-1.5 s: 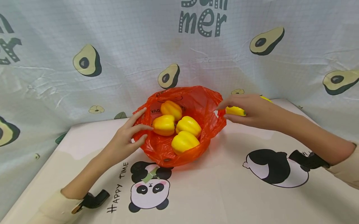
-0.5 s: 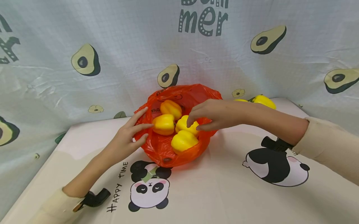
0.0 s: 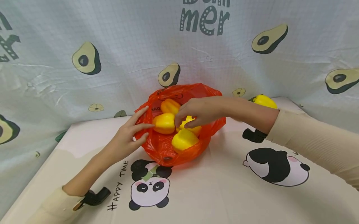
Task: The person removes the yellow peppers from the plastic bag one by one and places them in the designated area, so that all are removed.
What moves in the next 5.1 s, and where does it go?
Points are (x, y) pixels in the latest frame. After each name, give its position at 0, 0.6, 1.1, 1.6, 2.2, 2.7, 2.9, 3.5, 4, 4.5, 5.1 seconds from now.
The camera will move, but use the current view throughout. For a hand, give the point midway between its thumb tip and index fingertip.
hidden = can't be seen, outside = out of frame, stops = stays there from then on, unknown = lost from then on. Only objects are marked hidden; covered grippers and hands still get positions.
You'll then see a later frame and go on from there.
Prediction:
yellow bell pepper: (164, 123) (164, 123) (164, 123) (164, 123) (162, 124) (162, 125) (162, 125) (164, 124) (172, 117) (179, 116) (187, 118)
right hand: (180, 128) (164, 120) (161, 118) (160, 119) (156, 124) (157, 124) (156, 124) (158, 127) (167, 119) (173, 118) (182, 119)

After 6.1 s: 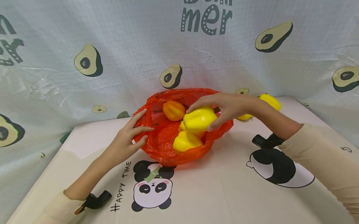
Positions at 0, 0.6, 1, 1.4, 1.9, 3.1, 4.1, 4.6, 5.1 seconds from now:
yellow bell pepper: (200, 119) (207, 119) (216, 117) (220, 116) (228, 117) (243, 116) (252, 111) (253, 111) (258, 110)
right hand: (196, 121) (202, 121) (213, 119) (217, 118) (224, 119) (238, 117) (247, 111) (249, 112) (252, 111)

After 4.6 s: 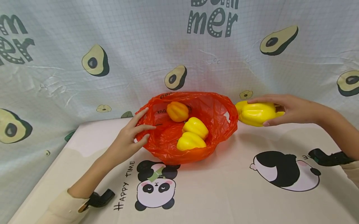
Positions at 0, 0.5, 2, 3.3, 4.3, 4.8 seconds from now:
yellow bell pepper: (258, 114) (262, 113) (284, 103) (303, 101) (307, 108) (304, 107)
right hand: (253, 114) (257, 113) (279, 101) (298, 96) (306, 103) (304, 103)

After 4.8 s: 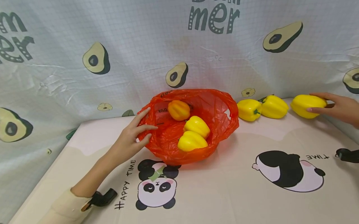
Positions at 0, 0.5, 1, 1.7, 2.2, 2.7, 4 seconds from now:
yellow bell pepper: (308, 106) (298, 108) (293, 108) (292, 108) stops
right hand: (309, 101) (296, 104) (292, 104) (292, 106) (270, 98) (235, 115) (194, 130)

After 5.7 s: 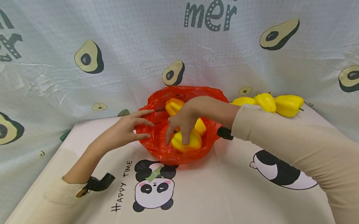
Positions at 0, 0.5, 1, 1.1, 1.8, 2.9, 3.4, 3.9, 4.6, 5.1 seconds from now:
yellow bell pepper: (187, 140) (185, 134) (188, 128) (187, 126) (196, 123) (225, 120) (232, 118) (237, 118) (244, 120) (244, 120)
right hand: (175, 145) (178, 137) (179, 134) (177, 133) (187, 125) (216, 124) (222, 123) (229, 124) (235, 125) (236, 126)

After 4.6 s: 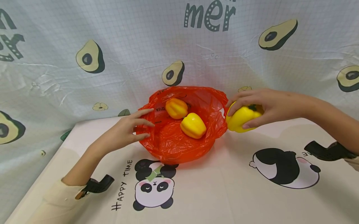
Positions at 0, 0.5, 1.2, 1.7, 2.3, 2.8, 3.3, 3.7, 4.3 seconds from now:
yellow bell pepper: (243, 118) (243, 119) (251, 121) (255, 126) (258, 126) (256, 127) (253, 128) stops
right hand: (234, 124) (235, 124) (243, 122) (248, 124) (253, 124) (253, 124) (250, 124) stops

